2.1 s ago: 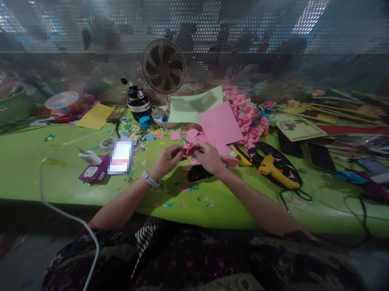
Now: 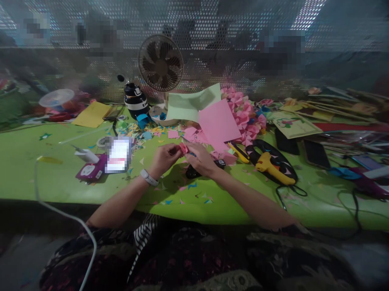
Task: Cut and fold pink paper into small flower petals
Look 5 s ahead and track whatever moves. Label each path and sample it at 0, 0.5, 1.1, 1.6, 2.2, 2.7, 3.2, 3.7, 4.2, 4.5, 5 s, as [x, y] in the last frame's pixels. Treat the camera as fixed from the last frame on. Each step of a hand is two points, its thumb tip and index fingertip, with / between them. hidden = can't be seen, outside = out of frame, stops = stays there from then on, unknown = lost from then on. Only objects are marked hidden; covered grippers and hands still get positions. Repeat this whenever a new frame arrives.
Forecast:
pink paper flower cutout: [184, 149] [184, 148] [186, 146] [189, 139] [187, 142] [184, 147] [178, 149] stops
left hand: [183, 150]/[180, 155] [182, 148]/[182, 151] [182, 147]/[182, 149] [179, 144]/[182, 142] [182, 146]/[181, 146] [177, 143]/[175, 145] [162, 144]/[164, 143] [169, 150]/[170, 150] [167, 142]/[167, 144] [165, 140]/[164, 142] [164, 140]/[163, 142]
right hand: [185, 154]/[179, 149] [190, 147]/[187, 147] [190, 145]/[188, 147] [193, 142]/[191, 142] [194, 144]/[191, 141] [193, 142]/[192, 141] [194, 145]/[191, 144] [215, 131]/[213, 131] [229, 139]/[229, 141] [229, 141]/[230, 143] [231, 143]/[232, 146]

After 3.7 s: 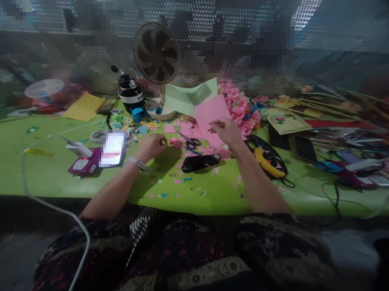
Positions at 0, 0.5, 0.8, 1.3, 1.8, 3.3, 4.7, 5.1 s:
left hand: [165, 144]/[167, 145] [163, 137]/[163, 138] [161, 134]/[160, 137] [160, 134]/[159, 137] [161, 135]/[159, 137] [177, 137]/[172, 139] [176, 135]/[168, 139] [176, 135]/[168, 139]
right hand: [212, 125]/[209, 125] [225, 134]/[224, 136] [225, 136]/[225, 138] [226, 138]/[228, 141] [229, 151]/[230, 151] [193, 146]/[199, 143] [187, 153]/[194, 150] [187, 153]/[194, 149]

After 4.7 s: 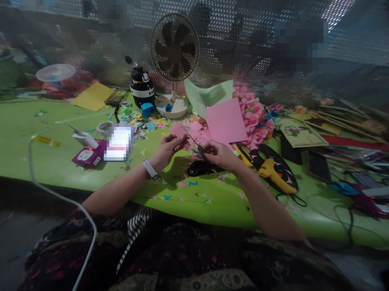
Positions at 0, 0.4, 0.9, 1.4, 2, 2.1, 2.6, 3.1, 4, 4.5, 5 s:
black-handled scissors: [199, 148] [199, 147] [199, 147] [200, 148] [200, 149] [200, 149] [200, 149] [200, 149] [215, 145] stops
small folded pink paper piece: [186, 141] [186, 141] [185, 141] [186, 142] [183, 138] [181, 138] [184, 138] [185, 139] [176, 137] [167, 140] [166, 136]
left hand: [186, 136]/[177, 139] [186, 136]/[177, 139] [187, 136]/[179, 139] [188, 138]/[181, 140] [185, 135]/[182, 138] [183, 133]/[179, 136] [184, 132]/[179, 138] [185, 133]/[180, 138] [178, 131]/[177, 132] [171, 138]/[170, 139] [171, 139]/[169, 138]
right hand: [196, 156]/[203, 154] [196, 157]/[202, 153] [198, 155]/[203, 153] [197, 155]/[203, 154] [198, 155]/[204, 155] [198, 155]/[203, 155] [197, 154]/[202, 155] [197, 155]/[203, 155] [207, 143]/[212, 146] [220, 148]/[226, 149] [221, 143]/[219, 142]

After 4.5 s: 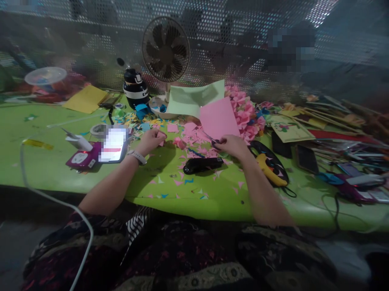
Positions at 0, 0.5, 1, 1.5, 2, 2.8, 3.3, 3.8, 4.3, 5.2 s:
pink paper flower cutout: [180, 143] [180, 143] [180, 143] [180, 143] [180, 143] [187, 140] stops
thin blue pen-like tool: [196, 154] [196, 154] [196, 154] [196, 154] [194, 153] [202, 132] [203, 134] [203, 132] [204, 132] [195, 140]
left hand: [166, 138]/[165, 139] [166, 139]/[164, 138] [166, 134]/[164, 125] [184, 145]/[185, 146] [180, 134]/[179, 136] [185, 139]/[184, 142] [185, 140]/[184, 142] [187, 142]/[188, 143] [187, 143]/[189, 143] [185, 140]/[185, 139]
right hand: [215, 145]/[220, 147] [215, 141]/[213, 140] [198, 139]/[198, 140] [192, 143]/[191, 144] [199, 155]/[202, 153] [195, 138]/[193, 136] [197, 138]/[195, 133] [189, 134]/[194, 137] [189, 134]/[195, 138] [192, 138]/[197, 154]

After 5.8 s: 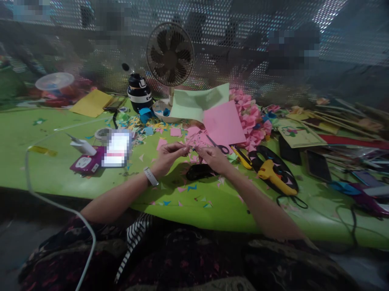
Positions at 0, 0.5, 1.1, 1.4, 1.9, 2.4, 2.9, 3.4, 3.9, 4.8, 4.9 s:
right hand: [195, 147]/[201, 162] [195, 149]/[201, 164] [193, 151]/[198, 162] [192, 152]/[196, 161] [191, 154]/[187, 149] [190, 156]/[187, 150] [191, 154]/[188, 152] [193, 152]/[189, 152] [192, 152]/[189, 151] [190, 155]/[187, 149] [192, 153]/[188, 150]

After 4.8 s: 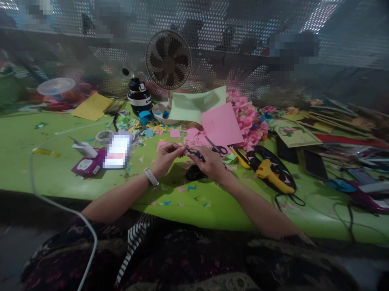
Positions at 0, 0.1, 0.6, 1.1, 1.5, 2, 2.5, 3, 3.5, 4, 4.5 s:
thin blue pen-like tool: [194, 152] [193, 150] [194, 153] [193, 152] [192, 152] [206, 145] [198, 155] [203, 151] [209, 146] hidden hidden
left hand: [187, 148]/[184, 153] [188, 149]/[185, 150] [187, 149]/[185, 150] [189, 150]/[186, 150] [184, 145]/[179, 150] [182, 147]/[179, 151] [186, 152]/[183, 157] [185, 148]/[189, 148] [193, 154]/[193, 155] [186, 147]/[186, 147] [187, 151]/[187, 150]
right hand: [189, 156]/[187, 150] [192, 154]/[187, 151] [190, 156]/[187, 151] [192, 154]/[188, 155] [192, 153]/[189, 154] [199, 143]/[201, 147] [188, 158]/[188, 161] [191, 153]/[195, 155] [197, 145]/[201, 150] [195, 150]/[194, 156] [195, 150]/[195, 158]

